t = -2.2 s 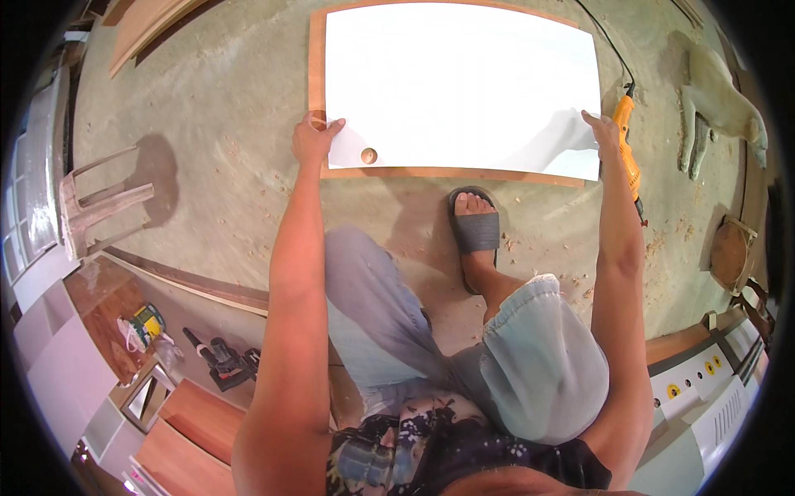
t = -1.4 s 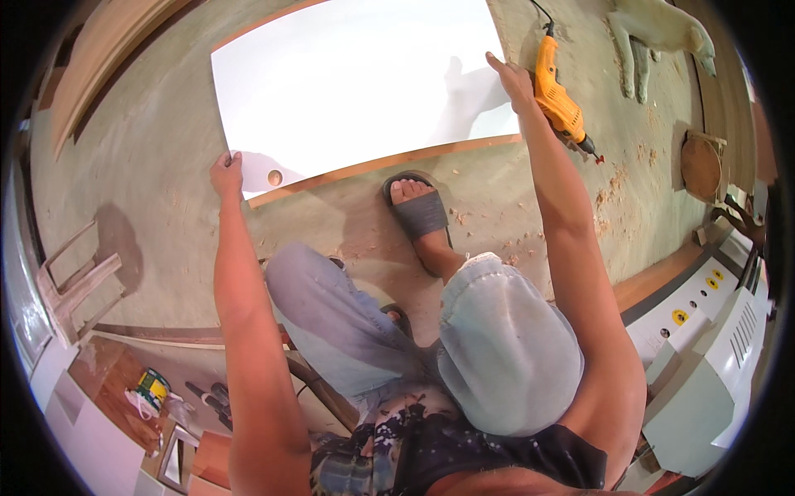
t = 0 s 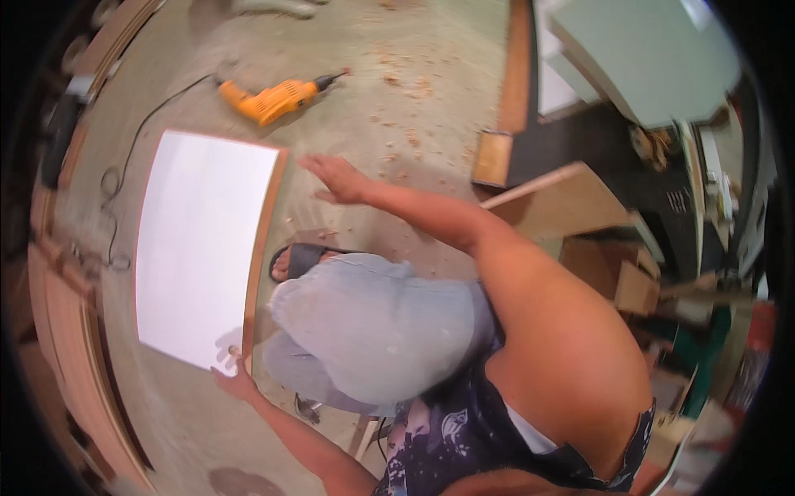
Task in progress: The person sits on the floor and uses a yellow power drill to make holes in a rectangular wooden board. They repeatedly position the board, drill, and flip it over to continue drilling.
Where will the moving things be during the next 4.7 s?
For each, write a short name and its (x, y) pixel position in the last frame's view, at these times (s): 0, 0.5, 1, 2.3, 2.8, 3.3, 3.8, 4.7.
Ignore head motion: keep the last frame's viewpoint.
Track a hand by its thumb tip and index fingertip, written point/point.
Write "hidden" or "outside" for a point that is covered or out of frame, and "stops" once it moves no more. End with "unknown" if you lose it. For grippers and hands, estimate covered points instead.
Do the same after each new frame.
white laminated board with a hole: (201, 248) (162, 326) stops
plywood template board with a hole: (559, 205) (559, 205) (551, 234) (143, 143) (253, 183) (181, 247) (210, 230) (211, 227)
left hand: (233, 355)/(210, 361) (296, 245)/(295, 234) (278, 262)/(277, 251) (122, 238)/(114, 189) (232, 326)/(205, 275) (179, 334)/(184, 332) (195, 300)/(202, 306) (209, 299)/(210, 314)
right hand: (317, 197)/(301, 161) (574, 173)/(582, 157) (586, 170)/(593, 172) unknown

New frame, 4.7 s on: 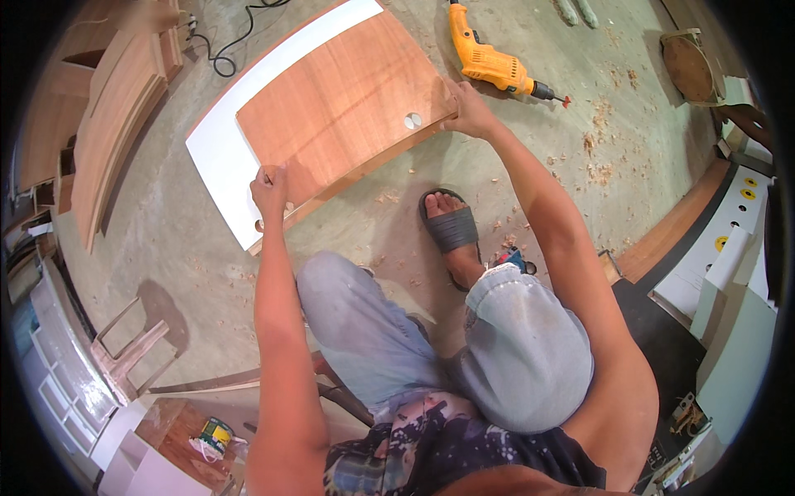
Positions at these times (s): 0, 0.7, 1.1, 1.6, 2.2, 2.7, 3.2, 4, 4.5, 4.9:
left hand: (287, 165)/(275, 178) (296, 212)/(287, 192) (296, 211)/(287, 193) (297, 211)/(287, 194) (274, 180)/(257, 181) (283, 181)/(275, 179) (282, 182)/(275, 179) (307, 212)/(288, 185) (310, 212)/(297, 186) (314, 214)/(300, 189)
right hand: (446, 112)/(442, 86) (454, 105)/(435, 90) (454, 111)/(435, 90) (454, 111)/(435, 89) (431, 85)/(436, 82) (434, 83)/(437, 81) (433, 83)/(436, 79) (451, 113)/(431, 89) (456, 120)/(435, 92) (459, 124)/(438, 98)

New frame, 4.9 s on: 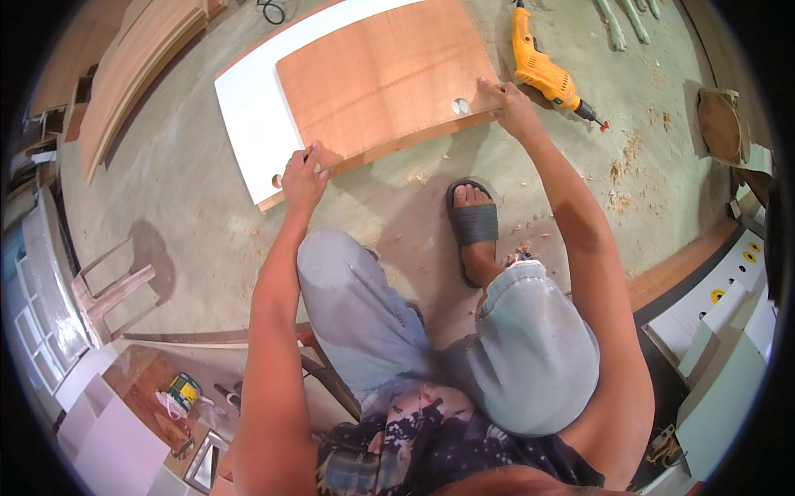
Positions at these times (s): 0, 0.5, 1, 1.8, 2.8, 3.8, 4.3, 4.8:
left hand: (327, 172)/(319, 142) (328, 177)/(321, 148) (333, 180)/(325, 153) (338, 189)/(321, 160) (385, 463)/(360, 418) unknown
right hand: (494, 112)/(480, 81) (500, 110)/(484, 85) (499, 120)/(487, 91) (503, 129)/(505, 90) (576, 335)/(559, 331) unknown

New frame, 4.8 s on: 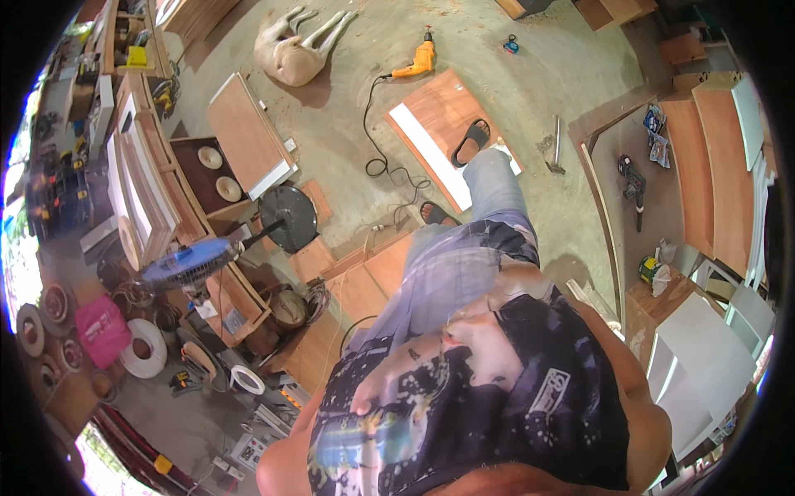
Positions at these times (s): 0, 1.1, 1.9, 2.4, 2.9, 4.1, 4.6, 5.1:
yellow corded power drill: (422, 58) (422, 58) (425, 48) (447, 57) (462, 73) (472, 61) (478, 56) (478, 58)
left hand: (423, 336)/(431, 330) (411, 92)/(405, 97) (427, 57)/(408, 46) (442, 72)/(430, 65) (440, 89)/(442, 72) (453, 80)/(450, 67) (463, 80)/(455, 63) (467, 83)/(457, 68)
right hand: (536, 308)/(535, 308) (485, 116)/(483, 115) (465, 106)/(464, 104) (440, 58)/(440, 69) (457, 72)/(452, 81) (454, 67)/(471, 72) (462, 60)/(465, 59) (463, 63)/(466, 62)

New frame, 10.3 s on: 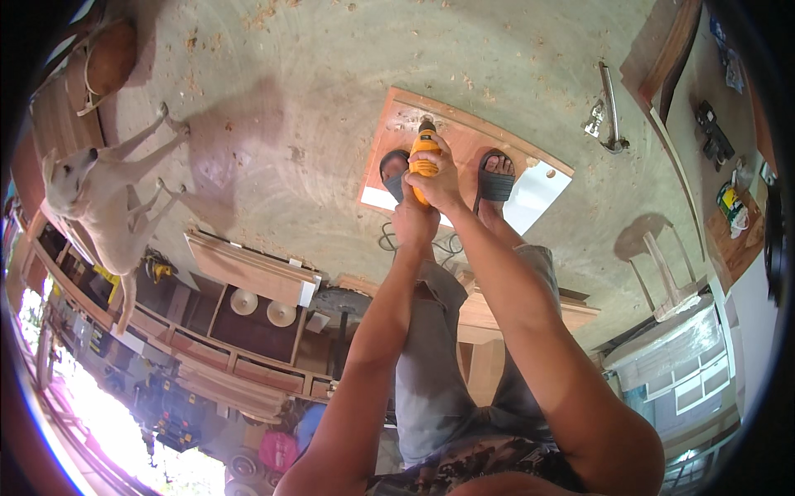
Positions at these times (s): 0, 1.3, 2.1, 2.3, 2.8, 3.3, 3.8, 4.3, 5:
yellow corded power drill: (424, 160) (420, 159) (420, 160) (420, 162) (394, 232) (310, 321) (291, 240) (329, 158) (498, 287)
left hand: (437, 198)/(408, 176) (438, 197)/(406, 173) (437, 199)/(404, 172) (437, 202)/(405, 174) (362, 276)/(361, 237) (310, 321)/(293, 294) (313, 223)/(272, 212) (344, 128)/(309, 122) (488, 279)/(482, 291)
right hand: (410, 174)/(412, 161) (406, 173)/(408, 160) (405, 171)/(409, 160) (405, 173)/(409, 163) (380, 270)/(378, 257) (435, 366)/(412, 333) (477, 330)/(461, 302) (525, 189)/(510, 165) (466, 207)/(436, 194)

